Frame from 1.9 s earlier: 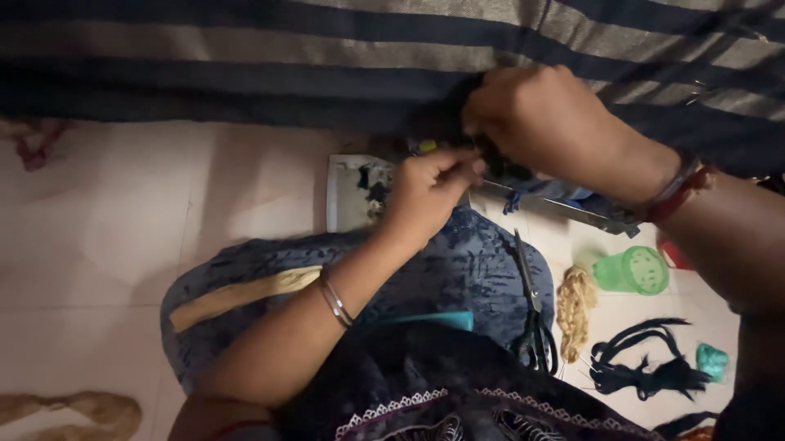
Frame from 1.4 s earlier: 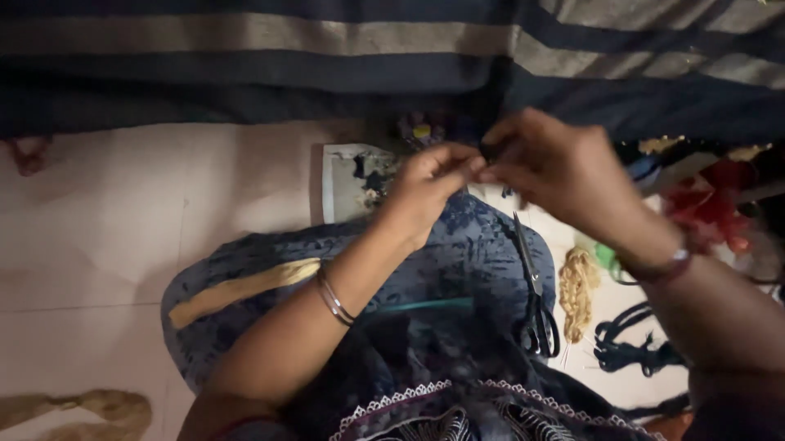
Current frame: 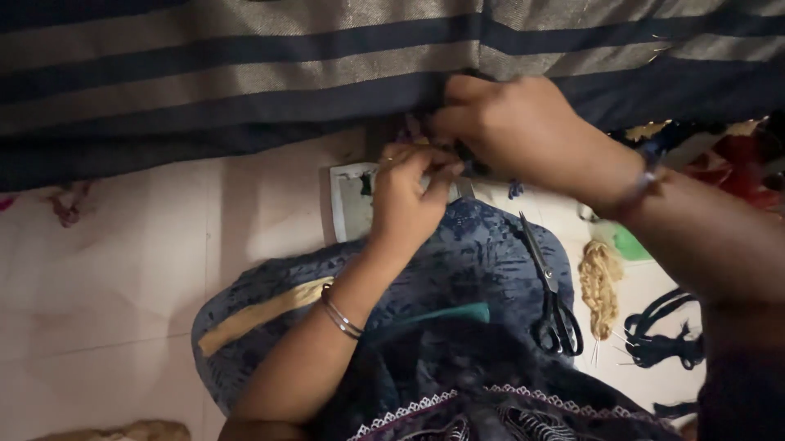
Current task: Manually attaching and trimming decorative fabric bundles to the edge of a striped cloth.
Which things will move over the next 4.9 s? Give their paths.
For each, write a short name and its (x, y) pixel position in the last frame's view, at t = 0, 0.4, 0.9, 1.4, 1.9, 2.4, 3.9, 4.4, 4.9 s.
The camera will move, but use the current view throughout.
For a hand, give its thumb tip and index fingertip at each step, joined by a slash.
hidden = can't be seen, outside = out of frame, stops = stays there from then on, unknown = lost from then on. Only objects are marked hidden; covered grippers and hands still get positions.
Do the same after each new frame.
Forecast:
small dark thread tassel: (464, 156) (473, 152) (456, 162) (453, 158) (456, 156) (466, 154) (462, 167) (466, 170) (470, 174)
thin gold tying thread: hidden (477, 152) (462, 161) (452, 152) (471, 154) (473, 160) (462, 166) (467, 172) (472, 179)
left hand: (453, 164)/(450, 161) (464, 164)/(461, 161) (461, 172)/(443, 158) (439, 158)/(432, 152) (450, 179)/(444, 179) (467, 180)/(464, 174) (451, 175)/(449, 176) (455, 176)/(451, 179) (463, 179)/(461, 179)
right hand: (460, 146)/(452, 134) (486, 143)/(488, 130) (471, 154)/(472, 160) (471, 157)/(472, 159) (490, 160)/(494, 148) (502, 183)/(499, 173) (476, 171)/(481, 146) (470, 169)/(467, 157) (482, 185)/(481, 168)

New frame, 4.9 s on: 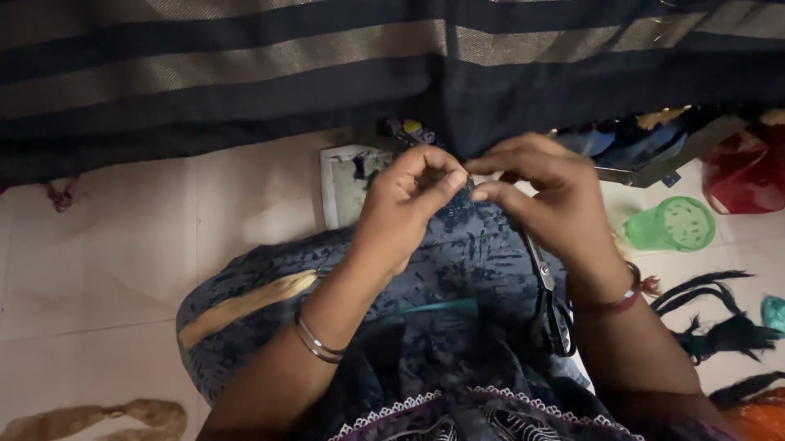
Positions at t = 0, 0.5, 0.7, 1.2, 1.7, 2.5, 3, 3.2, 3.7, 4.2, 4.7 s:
small dark thread tassel: (467, 170) (471, 174) (468, 167) (465, 178) (457, 175) (456, 174) (481, 165) (475, 167) (459, 171) (444, 175) (453, 182)
thin gold tying thread: (469, 176) (470, 166) (477, 163) (467, 173) (459, 166) (461, 170) (478, 172) (473, 171) (458, 169) (443, 166) (452, 174)
left hand: (459, 176)/(458, 176) (476, 198)/(471, 184) (466, 197)/(478, 179) (449, 170)/(442, 172) (447, 167)/(441, 165) (444, 161)/(434, 166) (463, 174)/(469, 163) (456, 174)/(453, 169) (437, 170)/(439, 169) (433, 171)/(428, 169) (446, 182)/(442, 178)
right hand: (478, 183)/(477, 165) (485, 168)/(495, 163) (483, 177)/(485, 175) (504, 183)/(484, 173) (513, 170)/(509, 157) (481, 183)/(486, 181) (498, 179)/(494, 176) (481, 160)/(481, 160) (451, 169)/(443, 159) (479, 151)/(484, 141) (467, 183)/(470, 171)

